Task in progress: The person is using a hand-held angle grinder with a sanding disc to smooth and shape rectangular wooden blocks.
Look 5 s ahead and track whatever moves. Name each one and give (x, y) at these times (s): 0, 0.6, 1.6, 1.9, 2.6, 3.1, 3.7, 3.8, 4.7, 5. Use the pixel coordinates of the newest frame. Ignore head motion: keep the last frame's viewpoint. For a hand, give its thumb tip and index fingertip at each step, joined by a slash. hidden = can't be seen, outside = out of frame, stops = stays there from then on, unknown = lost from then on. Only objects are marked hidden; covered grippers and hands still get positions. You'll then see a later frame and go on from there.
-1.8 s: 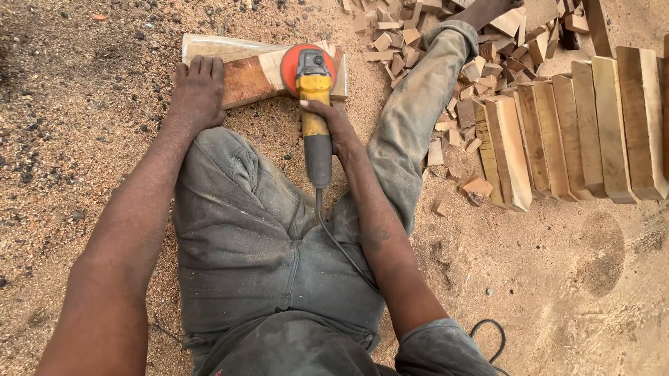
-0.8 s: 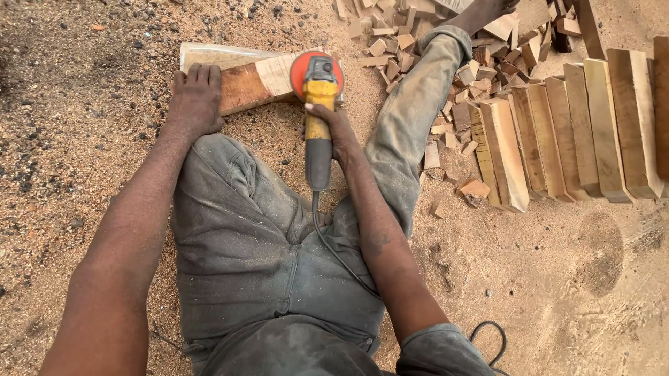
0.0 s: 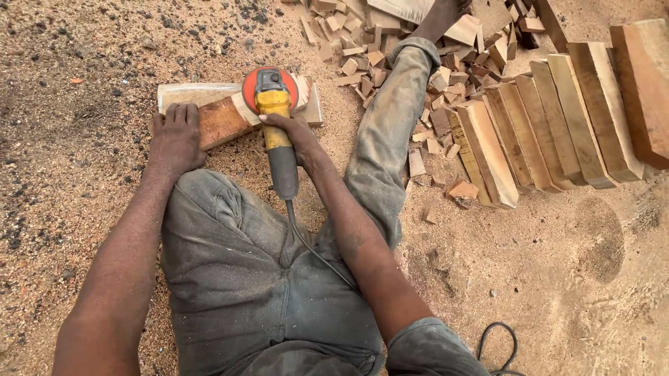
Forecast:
yellow angle grinder with orange disc: (275, 125) (313, 140) (357, 147) (347, 134) (271, 123) (319, 110) (314, 119) (310, 121) (293, 137) (327, 128)
wooden block with pointed end: (238, 113) (238, 112) (255, 101) (256, 110) (247, 102) stops
left hand: (197, 153)/(190, 107) (219, 145)/(190, 102) (241, 127)/(236, 68) (262, 131)/(226, 89) (220, 136)/(182, 96) (223, 137)/(184, 97) (222, 136)/(181, 95) (221, 135)/(182, 95) stops
right hand: (265, 117)/(265, 117) (306, 126)/(302, 131) (355, 141)/(342, 140) (346, 124)/(335, 124) (259, 111)/(258, 116) (314, 96)/(310, 100) (305, 106)/(301, 111) (302, 109)/(299, 114) (284, 132)/(282, 131) (321, 115)/(316, 119)

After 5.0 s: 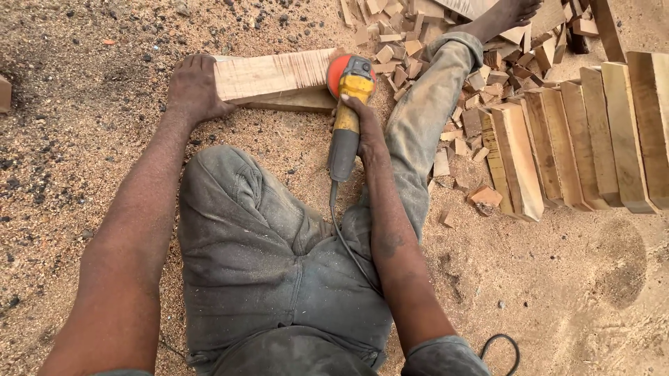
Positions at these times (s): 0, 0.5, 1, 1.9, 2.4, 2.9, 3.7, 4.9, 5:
yellow angle grinder with orange disc: (348, 112) (328, 90) (354, 117) (337, 116) (384, 115) (391, 121) (243, 125) (357, 119) (337, 118)
wooden block with pointed end: (270, 76) (268, 76) (270, 74) (271, 74) (260, 80) (266, 86) (261, 90) (259, 89) (256, 91)
left hand: (235, 109)/(205, 60) (239, 111)/(208, 59) (239, 113)/(206, 55) (242, 110)/(209, 53) (234, 121)/(200, 78) (222, 105)/(198, 66) (211, 117)/(185, 90) stops
right hand: (344, 96)/(339, 102) (321, 76)/(317, 79) (352, 102)/(344, 106) (331, 106)/(327, 109) (387, 107)/(374, 104) (397, 113)/(381, 107) (228, 115)/(229, 117) (355, 103)/(348, 104) (332, 106)/(328, 106)

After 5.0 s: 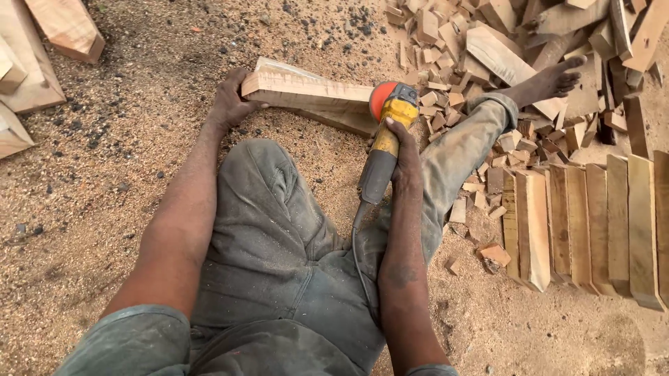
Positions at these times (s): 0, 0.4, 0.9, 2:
yellow angle grinder with orange disc: (389, 134) (316, 120) (333, 123) (455, 143)
left hand: (272, 109)/(257, 81) (275, 111)/(259, 87) (270, 110)/(256, 82) (314, 104)/(319, 83)
right hand: (389, 121)/(383, 122) (309, 105)/(307, 110) (327, 109)/(323, 113) (466, 135)/(449, 128)

